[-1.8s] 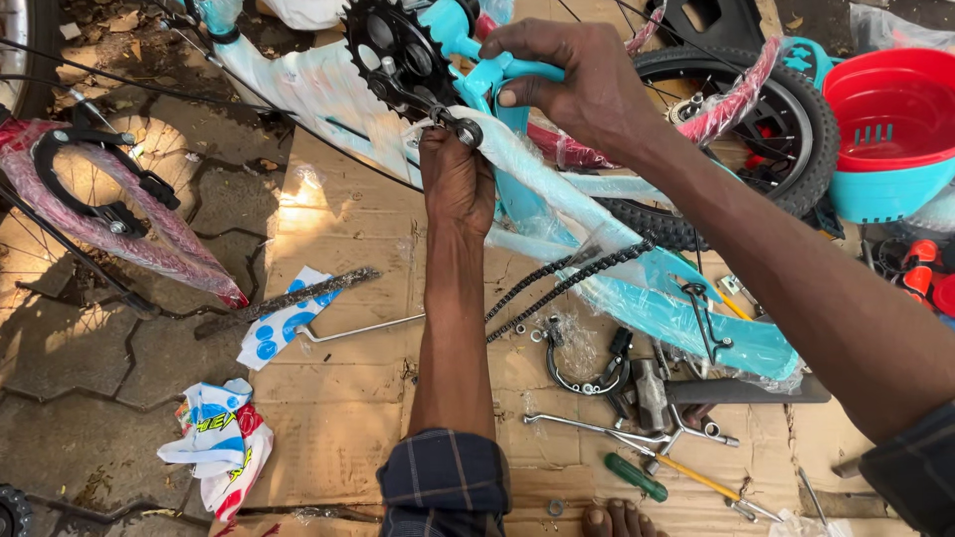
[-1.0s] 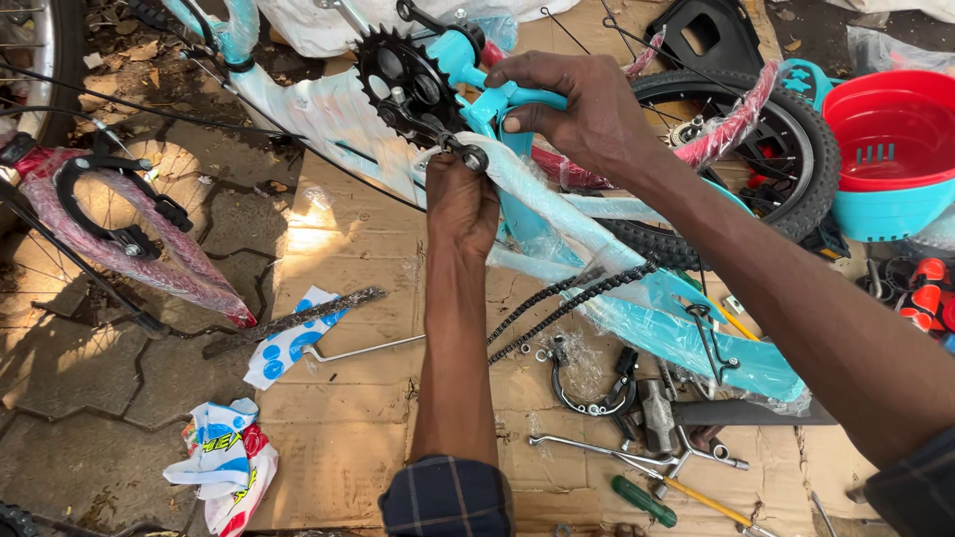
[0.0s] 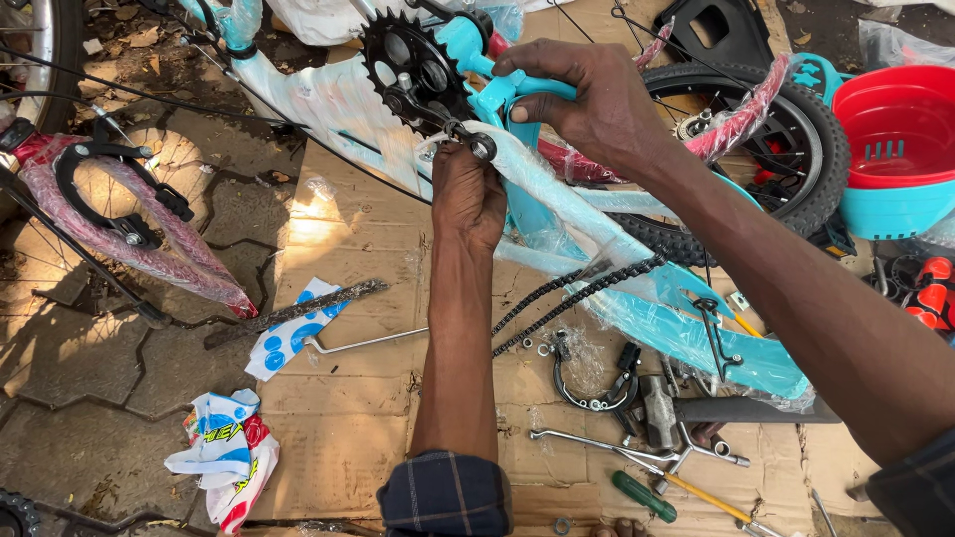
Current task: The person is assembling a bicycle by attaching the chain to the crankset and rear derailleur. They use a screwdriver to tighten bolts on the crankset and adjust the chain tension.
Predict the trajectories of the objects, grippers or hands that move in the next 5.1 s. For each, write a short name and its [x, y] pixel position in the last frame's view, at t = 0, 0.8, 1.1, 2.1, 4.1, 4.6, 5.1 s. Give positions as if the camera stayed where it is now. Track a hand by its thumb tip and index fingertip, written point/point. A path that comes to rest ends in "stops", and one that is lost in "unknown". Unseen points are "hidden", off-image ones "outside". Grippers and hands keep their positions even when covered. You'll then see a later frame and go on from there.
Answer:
turquoise bicycle frame: [500, 163] [503, 163] [503, 159] [503, 153] hidden [494, 144] [509, 144]
left hand: [490, 135]/[488, 123] [489, 131]/[486, 121] [493, 130]/[490, 121] [495, 130]/[490, 116] [513, 277]/[505, 268] [560, 247]/[572, 257] [491, 260]/[491, 258]

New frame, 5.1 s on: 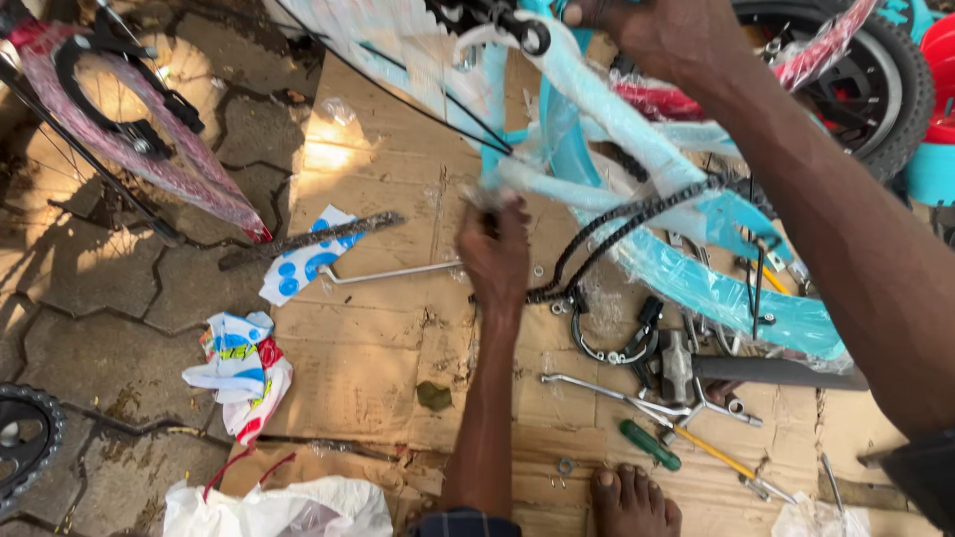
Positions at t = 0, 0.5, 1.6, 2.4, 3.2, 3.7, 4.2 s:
turquoise bicycle frame: [545, 67] [572, 92] [568, 90] [568, 94] [569, 97] [567, 90] [561, 97]
left hand: [515, 197]/[514, 195] [473, 286]/[475, 283] outside outside outside outside outside
right hand: [576, 30]/[594, 9] [611, 489]/[615, 468] outside outside outside outside outside

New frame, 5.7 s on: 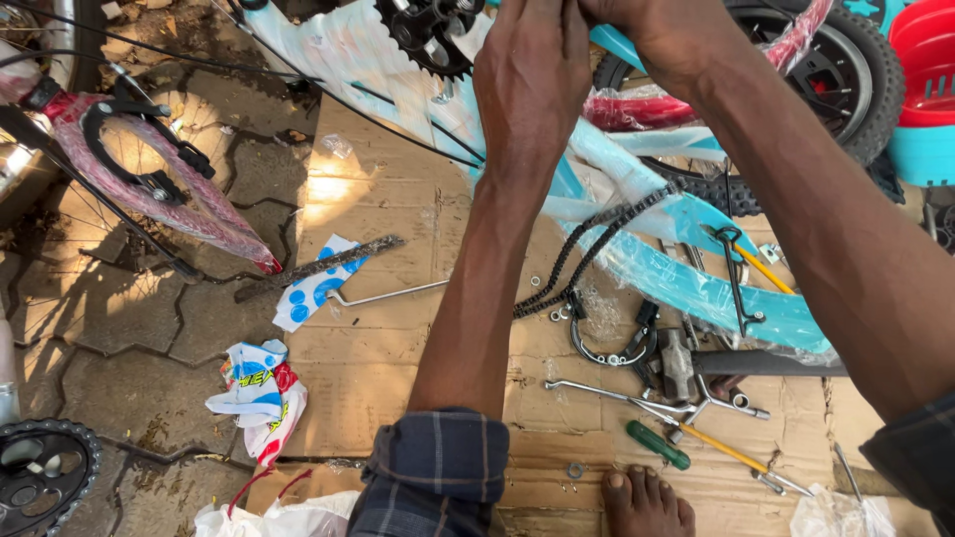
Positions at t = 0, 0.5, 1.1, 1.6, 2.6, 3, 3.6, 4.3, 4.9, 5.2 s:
turquoise bicycle frame: [530, 116] [531, 115] [540, 122] [549, 70] [513, 87] [489, 97] [494, 103] [492, 95] stops
turquoise mudguard with black wire stay: [657, 276] [657, 276] [657, 287] [648, 281] [629, 304] [625, 289] [626, 296] [619, 295] [614, 294] [625, 294]
left hand: [572, 7]/outside [565, 1]/outside [570, 18]/outside [551, 162]/[528, 147] [528, 135]/[509, 137] [513, 147]/[495, 129] [525, 146]/[511, 149] [513, 148]/[506, 136] [511, 141]/[507, 138] [512, 143]/[501, 148]
right hand: [588, 5]/[581, 19] outside [581, 187]/[567, 179] [562, 188]/[551, 183] [529, 217]/[519, 202] [545, 187]/[547, 167] [553, 186]/[546, 156] [537, 185]/[545, 169] [527, 172]/[534, 145] [531, 165]/[541, 143]

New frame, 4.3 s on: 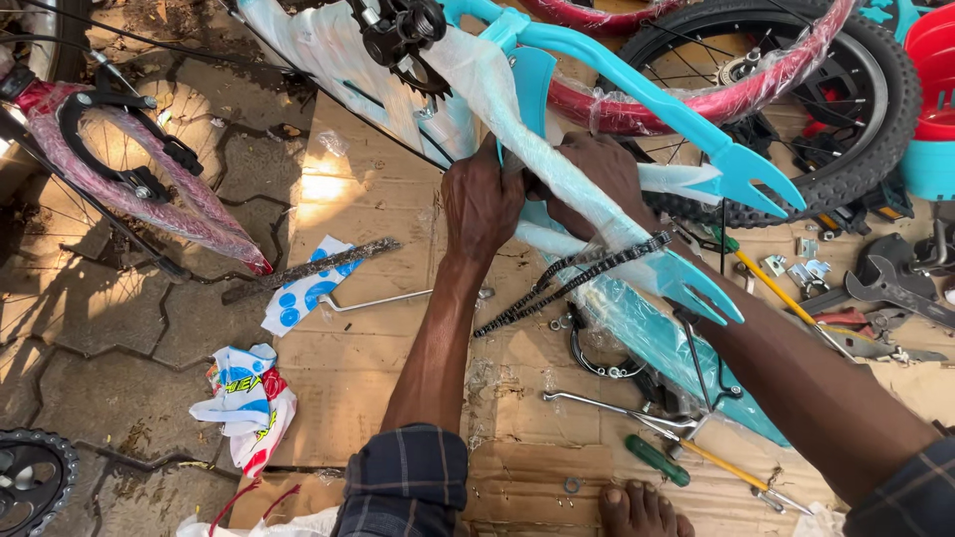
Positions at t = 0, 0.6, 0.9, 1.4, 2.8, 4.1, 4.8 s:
turquoise mudguard with black wire stay: [619, 310] [616, 310] [626, 310] [612, 315] [611, 316] [620, 328] [601, 321]
left hand: [513, 156]/[506, 144] [512, 149]/[507, 146] [512, 151]/[501, 155] [510, 154]/[512, 144] [512, 145]/[508, 140] [521, 206]/[503, 197] [515, 192]/[508, 182]
right hand: [537, 193]/[545, 177] [528, 181]/[535, 154] [531, 174]/[542, 152] [536, 168]/[556, 149] [530, 189]/[549, 167] [542, 190]/[550, 161] [538, 189]/[546, 157]

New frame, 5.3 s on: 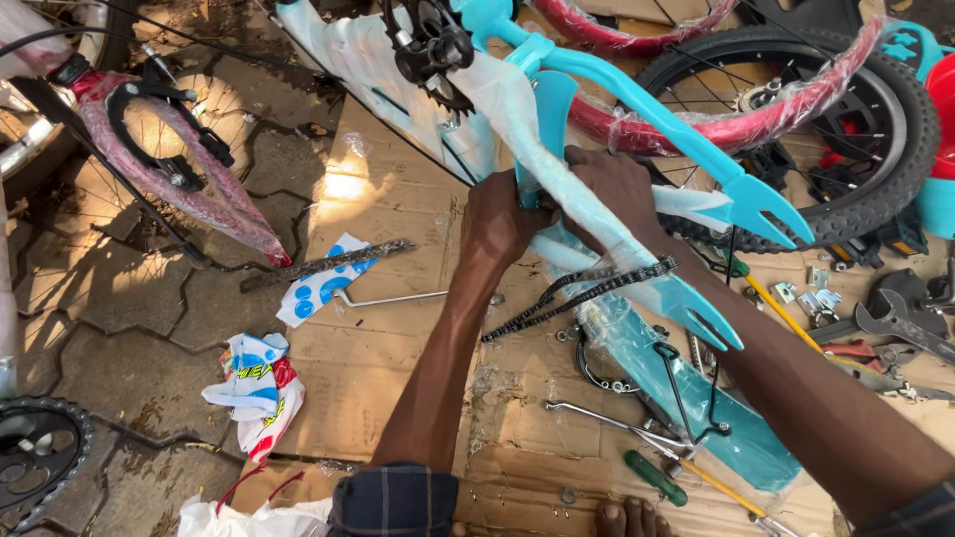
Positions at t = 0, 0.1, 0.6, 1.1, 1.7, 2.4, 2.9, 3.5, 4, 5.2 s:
turquoise bicycle frame: [516, 119] [520, 116] [521, 121] [518, 130] [535, 133] [538, 133] [536, 136] [521, 129] [519, 136] [543, 170]
turquoise mudguard with black wire stay: [619, 336] [623, 332] [626, 325] [612, 334] [628, 339] [627, 345] [644, 343] [646, 331] [630, 335] [641, 345]
right hand: [567, 202]/[565, 182] [563, 201]/[565, 178] [572, 178]/[562, 150] [598, 279]/[587, 265] [583, 270]/[577, 252] [564, 275]/[561, 250] [765, 306]/[766, 305] [544, 404]/[543, 385] [610, 529]/[611, 495] [615, 530]/[615, 501]

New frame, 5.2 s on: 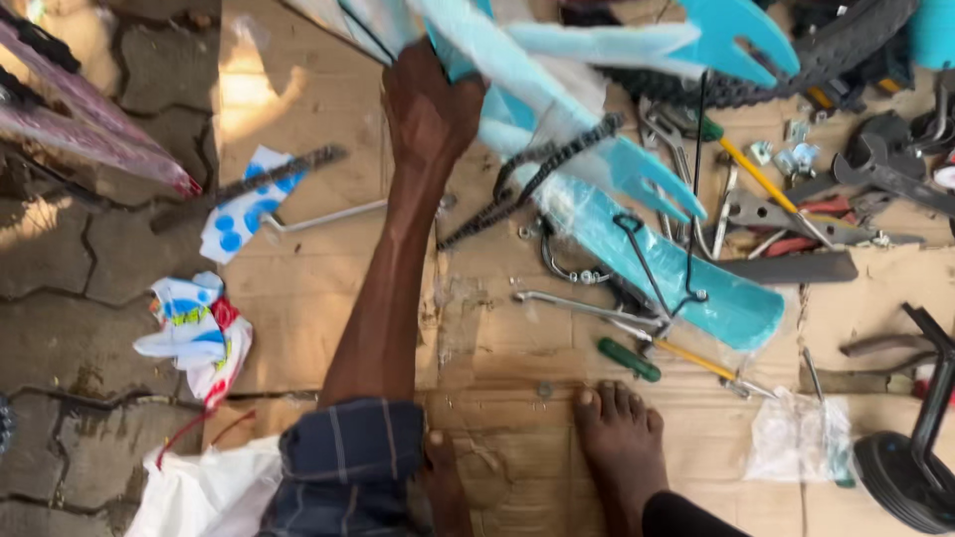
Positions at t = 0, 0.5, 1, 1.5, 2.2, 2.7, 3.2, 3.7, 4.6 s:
turquoise bicycle frame: [470, 27] outside outside outside [438, 9] [416, 30] [492, 31] [452, 6] outside
turquoise mudguard with black wire stay: [604, 231] [609, 220] [605, 212] [601, 248] [584, 222] [590, 237] [608, 228] [593, 212] [585, 229]
long yellow screwdriver with green handle: [755, 173] [755, 173] [755, 173] [755, 173] [755, 173] [755, 173] [832, 189] [812, 112] [810, 117]
left hand: [474, 76]/[460, 71] [471, 52]/[460, 44] [460, 53]/[454, 47] [481, 64]/[466, 53] [455, 69]/[441, 64] [462, 53]/[440, 63] [492, 67]/[471, 56] [472, 56]/[454, 50] [470, 80]/[452, 73]
right hand: [591, 414]/[589, 388] [591, 407]/[592, 382] [590, 399]/[594, 378] [567, 416]/[578, 397] [575, 410]/[576, 389] [578, 414]/[581, 388] [571, 419]/[572, 391] [583, 421]/[583, 395] [776, 275]/[779, 233]

